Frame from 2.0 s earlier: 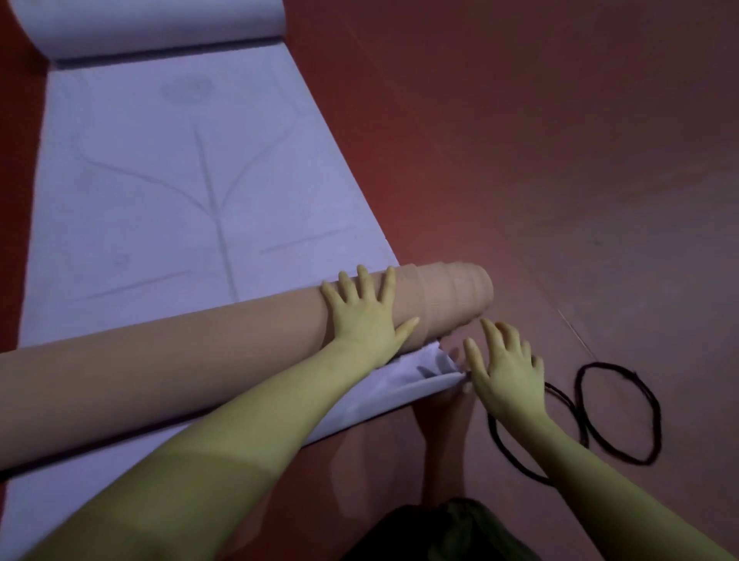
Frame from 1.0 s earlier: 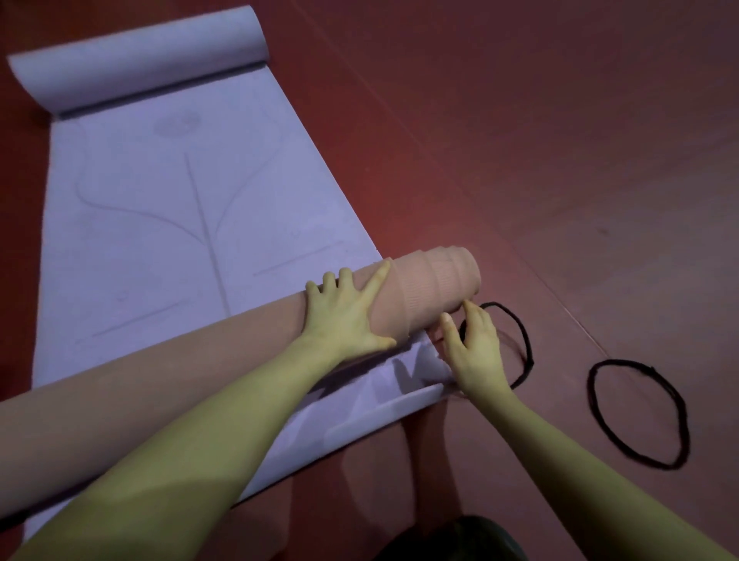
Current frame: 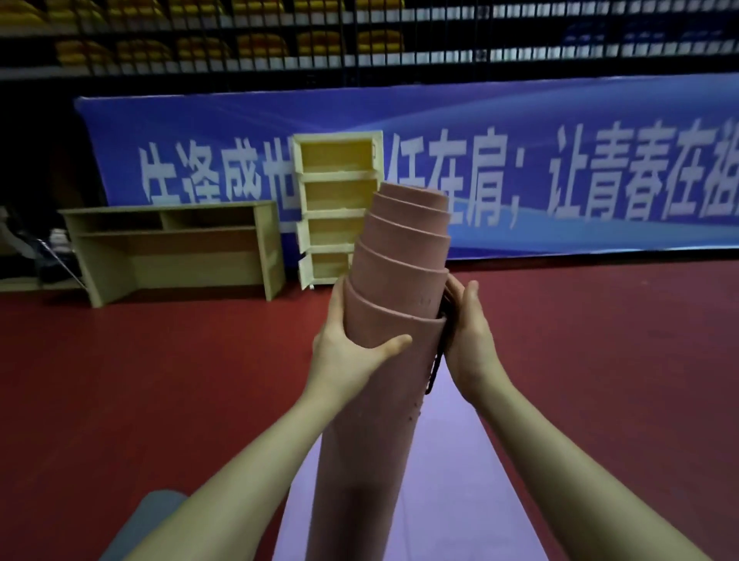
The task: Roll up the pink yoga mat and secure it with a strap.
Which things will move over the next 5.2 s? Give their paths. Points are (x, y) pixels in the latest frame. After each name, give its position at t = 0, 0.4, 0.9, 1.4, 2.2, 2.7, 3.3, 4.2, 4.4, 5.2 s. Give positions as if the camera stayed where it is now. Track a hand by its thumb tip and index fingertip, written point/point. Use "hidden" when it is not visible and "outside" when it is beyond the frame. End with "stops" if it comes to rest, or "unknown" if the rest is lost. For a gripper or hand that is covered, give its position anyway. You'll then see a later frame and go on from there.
pink yoga mat: (375, 411) (357, 442) (342, 450) (363, 455) (356, 413) (362, 442) (367, 461) (366, 475) (361, 456) (367, 468)
black elastic loop strap: (441, 341) (388, 380) (369, 388) (383, 402) (380, 358) (385, 348) (400, 357) (403, 454) (390, 424) (390, 400)
left hand: (409, 341)/(348, 269) (368, 390)/(301, 329) (354, 324)/(278, 242) (373, 348)/(316, 279) (367, 303)/(337, 253) (362, 331)/(352, 299) (367, 338)/(361, 308) (382, 380)/(330, 312) (370, 360)/(319, 297) (366, 368)/(348, 319)
right hand: (465, 272)/(425, 266) (432, 298)/(384, 294) (408, 292)/(380, 275) (403, 320)/(392, 299) (392, 284)/(385, 259) (386, 321)/(382, 294) (390, 322)/(380, 301) (396, 369)/(399, 340) (387, 348)/(394, 320) (390, 351)/(387, 318)

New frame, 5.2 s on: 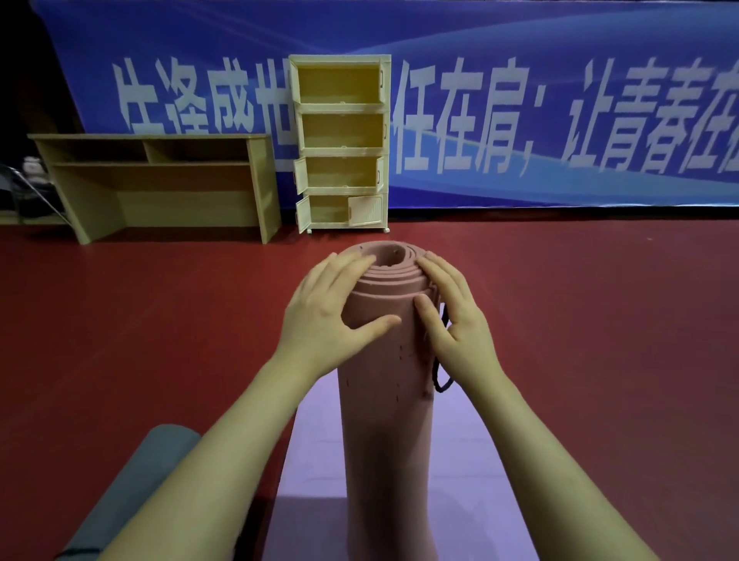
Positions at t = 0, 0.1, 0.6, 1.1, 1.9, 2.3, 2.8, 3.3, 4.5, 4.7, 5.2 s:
pink yoga mat: (388, 416) (386, 421) (392, 424) (381, 440) (373, 428) (390, 409) stops
black elastic loop strap: (441, 350) (442, 346) (463, 319) (428, 315) (376, 321) (383, 316) (392, 298) (389, 311) (390, 419) (388, 419) (395, 413)
left hand: (393, 312)/(370, 256) (390, 312)/(368, 269) (397, 303)/(381, 271) (411, 329)/(369, 256) (331, 279)/(338, 258) (321, 271)/(328, 252) (316, 249)/(333, 251) (316, 261)/(334, 267) (323, 392)/(329, 398) (327, 393)/(334, 401) (338, 378)/(353, 383)
right hand: (421, 294)/(417, 257) (418, 296)/(414, 269) (426, 284)/(418, 271) (401, 256)/(379, 232) (420, 283)/(418, 264) (442, 288)/(438, 289) (467, 265)/(460, 269) (453, 278)/(450, 282) (455, 418)/(450, 422) (450, 421)/(445, 425) (444, 404)/(437, 401)

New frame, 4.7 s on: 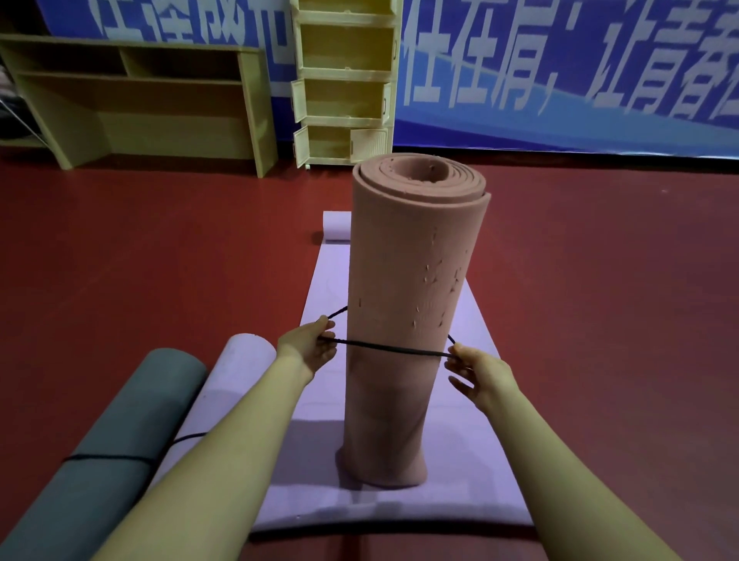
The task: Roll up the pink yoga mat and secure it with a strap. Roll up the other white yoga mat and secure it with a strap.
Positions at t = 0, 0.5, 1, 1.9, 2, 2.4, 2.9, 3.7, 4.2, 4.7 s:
pink yoga mat: (402, 330) (402, 330) (404, 310) (288, 242) (245, 254) (108, 374) (153, 427) (141, 464) (152, 399) (152, 399)
black elastic loop strap: (390, 347) (398, 341) (398, 317) (311, 154) (263, 163) (130, 283) (162, 355) (168, 366) (183, 385) (183, 385)
left hand: (327, 319)/(335, 328) (339, 305)/(354, 311) (419, 356)/(352, 281) (335, 227)/(244, 117) (290, 242)/(197, 129) (149, 347)/(68, 260) (175, 396)/(128, 345) (173, 382)/(153, 362) (335, 323)/(325, 304) (412, 394)/(401, 372)
right hand: (454, 352)/(448, 355) (449, 334)/(441, 333) (480, 307)/(435, 311) (349, 195)/(377, 148) (304, 205)/(332, 156) (155, 318)/(175, 269) (182, 367)/(179, 344) (230, 356)/(225, 337) (382, 322)/(378, 306) (447, 400)/(439, 381)

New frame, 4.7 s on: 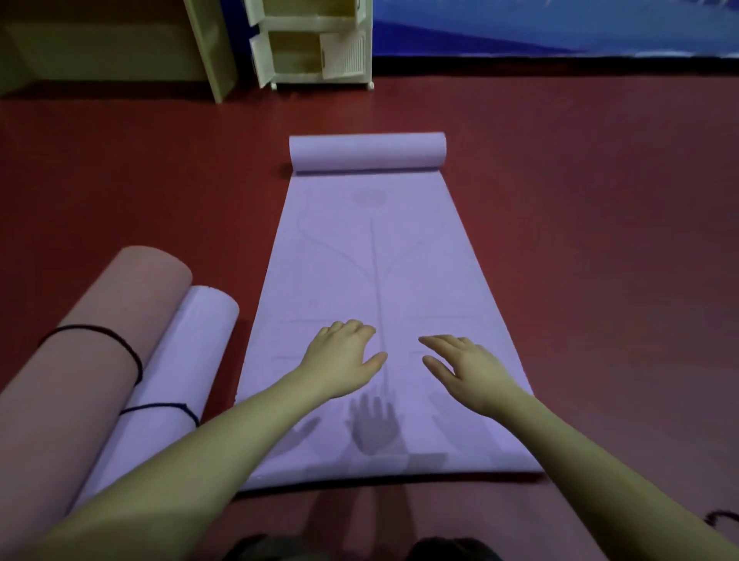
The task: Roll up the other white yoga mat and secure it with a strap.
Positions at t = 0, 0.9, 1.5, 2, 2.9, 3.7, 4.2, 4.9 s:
lavender-white yoga mat with line markings: (376, 289) (379, 312) (380, 317) (380, 321) (381, 325) (381, 325) (380, 322) (380, 312)
left hand: (384, 349)/(373, 322) (370, 451)/(372, 415) (356, 447)/(361, 420) (356, 460)/(359, 436) (359, 446)/(361, 414) (358, 426)/(360, 405) (360, 425)/(361, 399) (367, 404)/(363, 385)
right hand: (427, 353)/(418, 330) (411, 439)/(414, 413) (427, 443)/(432, 422) (428, 451)/(432, 437) (421, 426)/(429, 413) (417, 410)/(418, 394) (412, 404)/(412, 392) (405, 376)/(401, 358)

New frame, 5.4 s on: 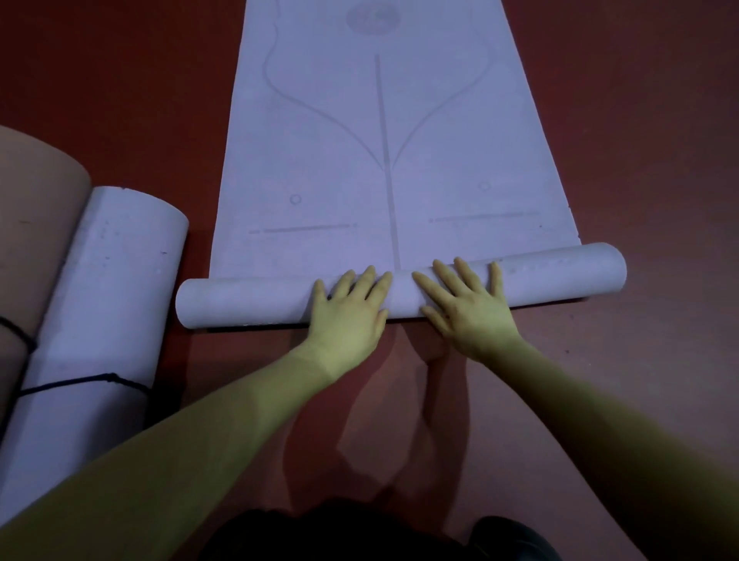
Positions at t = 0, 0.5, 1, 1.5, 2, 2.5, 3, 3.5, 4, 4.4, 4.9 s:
lavender-white yoga mat with line markings: (390, 202) (392, 195) (389, 184) (398, 220) (394, 252) (394, 244) (392, 229) (391, 206) (391, 186) (392, 196) (407, 263)
left hand: (383, 308)/(384, 268) (385, 294)/(382, 244) (382, 279)/(383, 233) (387, 340)/(381, 305) (375, 386)/(373, 340) (371, 351)/(361, 316) (376, 299)/(359, 278) (382, 283)/(367, 236) (383, 279)/(375, 210) (383, 279)/(378, 223) (403, 367)/(388, 313)
right hand: (426, 309)/(423, 284) (429, 298)/(426, 261) (433, 302)/(429, 256) (443, 347)/(438, 300) (426, 382)/(420, 331) (424, 340)/(424, 308) (424, 317)/(423, 283) (429, 299)/(428, 259) (413, 283)/(415, 210) (427, 292)/(430, 238) (438, 368)/(446, 312)

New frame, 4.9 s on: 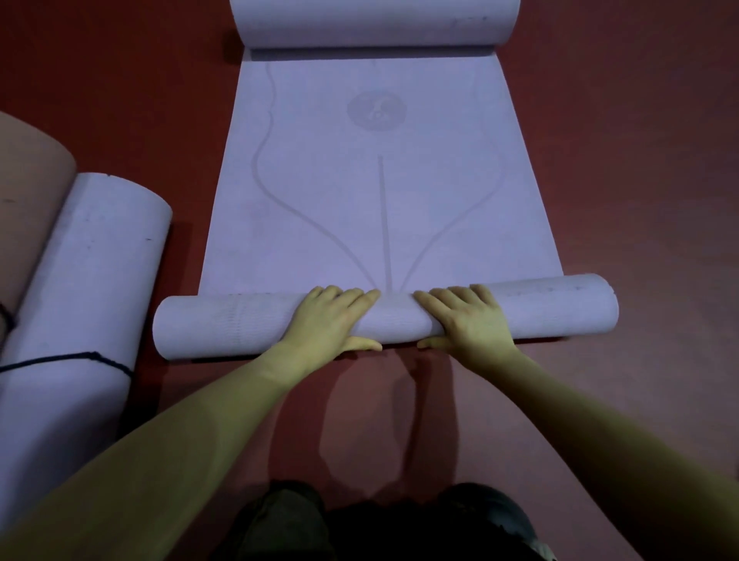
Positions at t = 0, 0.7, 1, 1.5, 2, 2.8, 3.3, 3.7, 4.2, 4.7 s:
lavender-white yoga mat with line markings: (386, 249) (385, 266) (385, 252) (387, 231) (384, 198) (387, 204) (394, 266) (395, 263) (394, 242) (391, 214)
left hand: (382, 344)/(368, 297) (374, 339)/(363, 292) (371, 322)/(356, 290) (373, 294)/(360, 264) (368, 272)/(362, 215) (361, 285)/(363, 225) (363, 367)/(368, 298) (372, 339)/(382, 274) (375, 296)/(364, 261) (371, 287)/(362, 220)
right hand: (415, 345)/(422, 294) (413, 342)/(415, 305) (410, 302)/(416, 278) (396, 264)/(405, 241) (399, 282)/(405, 222) (410, 292)/(406, 229) (415, 370)/(412, 300) (413, 334)/(427, 285) (412, 294)/(421, 259) (404, 260)/(420, 219)

